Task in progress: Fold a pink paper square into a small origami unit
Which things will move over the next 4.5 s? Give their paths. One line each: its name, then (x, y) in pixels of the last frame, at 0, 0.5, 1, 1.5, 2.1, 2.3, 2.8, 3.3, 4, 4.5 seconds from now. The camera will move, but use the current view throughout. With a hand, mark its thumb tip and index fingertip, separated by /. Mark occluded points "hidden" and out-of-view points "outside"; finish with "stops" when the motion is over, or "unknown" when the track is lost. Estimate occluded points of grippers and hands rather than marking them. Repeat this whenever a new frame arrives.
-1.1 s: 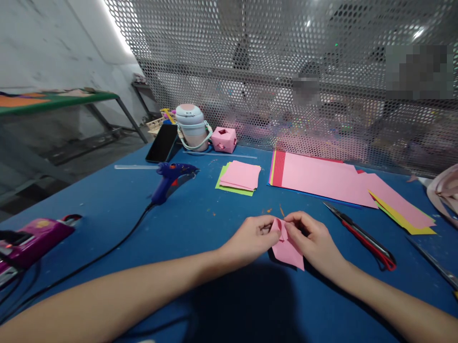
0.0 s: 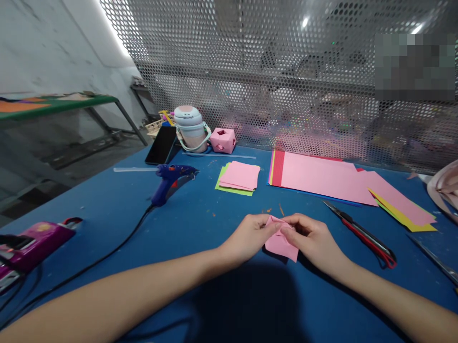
folded pink paper square: (282, 242) (285, 252) (286, 258) (284, 242) (283, 241) (286, 242) (284, 231) stops
left hand: (284, 224)/(284, 236) (282, 229)/(282, 243) (283, 232)/(284, 247) (281, 221)/(281, 236) (278, 223)/(280, 234) (280, 224)/(279, 236) (282, 227)/(277, 231) (283, 223)/(272, 225) (286, 227)/(280, 226) (288, 220)/(278, 227)
right hand: (283, 228)/(277, 227) (282, 227)/(280, 233) (280, 229)/(278, 236) (285, 221)/(282, 226) (281, 226)/(283, 234) (285, 225)/(281, 237) (289, 218)/(283, 223) (288, 220)/(291, 224) (283, 233)/(282, 229) (290, 217)/(293, 223)

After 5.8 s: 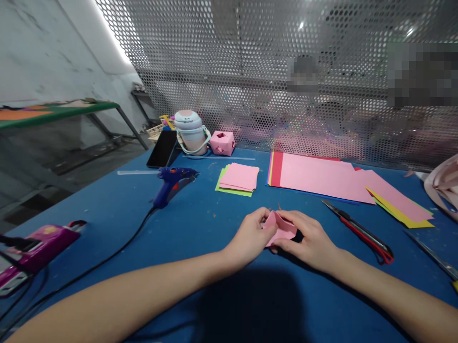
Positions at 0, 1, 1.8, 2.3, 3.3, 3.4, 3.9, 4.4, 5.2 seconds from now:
right hand: (275, 240)/(272, 217) (284, 218)/(270, 209) (280, 220)/(268, 213) (281, 224)/(267, 214) (287, 225)/(273, 211) (288, 225)/(272, 209) (286, 231)/(269, 211) (281, 223)/(270, 207) (280, 227)/(271, 207)

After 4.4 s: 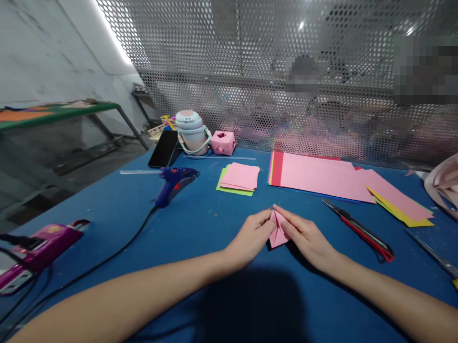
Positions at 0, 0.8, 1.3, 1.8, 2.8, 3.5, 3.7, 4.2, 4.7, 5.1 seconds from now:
folded pink paper square: (278, 231) (277, 229) (278, 230) (278, 231) (277, 225) (279, 228) (278, 226) (283, 223) (283, 222) (284, 226)
left hand: (277, 221)/(280, 227) (278, 225)/(276, 231) (277, 225)/(273, 233) (277, 233)/(280, 225) (278, 219)/(274, 219) (279, 219)/(278, 221) (279, 216)/(279, 219) (287, 212)/(294, 220) (285, 210)/(293, 213) (287, 214)/(292, 217)
right hand: (281, 222)/(271, 206) (281, 225)/(271, 206) (282, 225)/(270, 210) (283, 221)/(285, 234) (282, 223)/(279, 216) (282, 221)/(283, 219) (283, 219)/(281, 224) (286, 216)/(287, 213) (285, 217)/(284, 216) (289, 211)/(276, 207)

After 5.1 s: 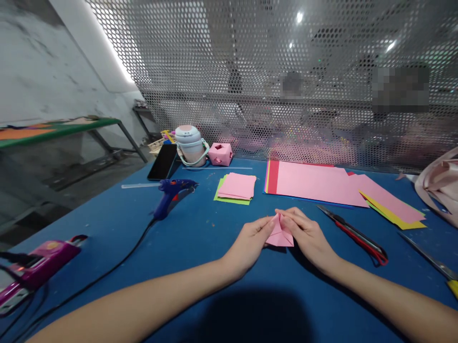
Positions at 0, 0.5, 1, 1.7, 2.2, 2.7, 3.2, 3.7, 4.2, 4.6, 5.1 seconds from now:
folded pink paper square: (280, 233) (280, 235) (280, 236) (281, 246) (283, 250) (274, 234) (276, 242) (276, 239) (278, 235) (279, 238) (278, 239)
left hand: (281, 221)/(287, 224) (280, 222)/(285, 233) (279, 224)/(287, 230) (284, 230)/(278, 248) (284, 233)/(279, 252) (276, 221)/(282, 227) (282, 231)/(285, 229) (276, 229)/(282, 224) (275, 223)/(285, 225) (277, 222)/(284, 219) (277, 221)/(285, 225)
right hand: (284, 218)/(271, 215) (282, 219)/(271, 223) (281, 220)/(275, 229) (280, 226)/(273, 233) (278, 230)/(273, 236) (279, 223)/(279, 233) (280, 230)/(283, 243) (279, 228)/(282, 239) (282, 224)/(277, 232) (283, 226)/(278, 235) (282, 228)/(281, 241)

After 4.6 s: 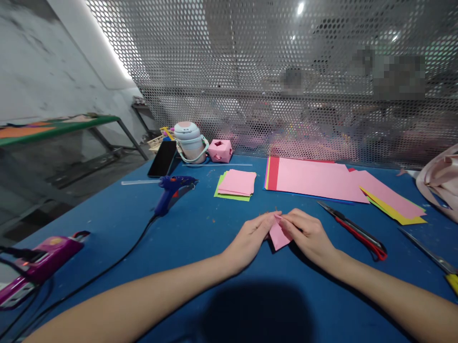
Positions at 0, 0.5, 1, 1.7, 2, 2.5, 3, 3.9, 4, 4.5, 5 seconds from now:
folded pink paper square: (279, 233) (277, 234) (277, 237) (278, 235) (279, 237) (282, 236) (280, 234) (280, 241) (279, 241) (280, 230) (291, 211)
left hand: (277, 217)/(284, 215) (277, 217)/(285, 220) (275, 220)/(283, 227) (273, 220)/(274, 229) (276, 222)/(273, 231) (275, 227)/(270, 236) (276, 223)/(277, 219) (278, 224)/(281, 234) (278, 225)/(281, 235) (276, 218)/(280, 219) (239, 198)/(238, 196)
right hand: (282, 222)/(277, 231) (282, 223)/(281, 236) (282, 225)/(280, 240) (280, 223)/(275, 226) (281, 223)/(275, 229) (282, 228)/(275, 231) (280, 225)/(272, 229) (281, 221)/(283, 231) (280, 221)/(283, 232) (283, 214)/(286, 225) (294, 201)/(293, 197)

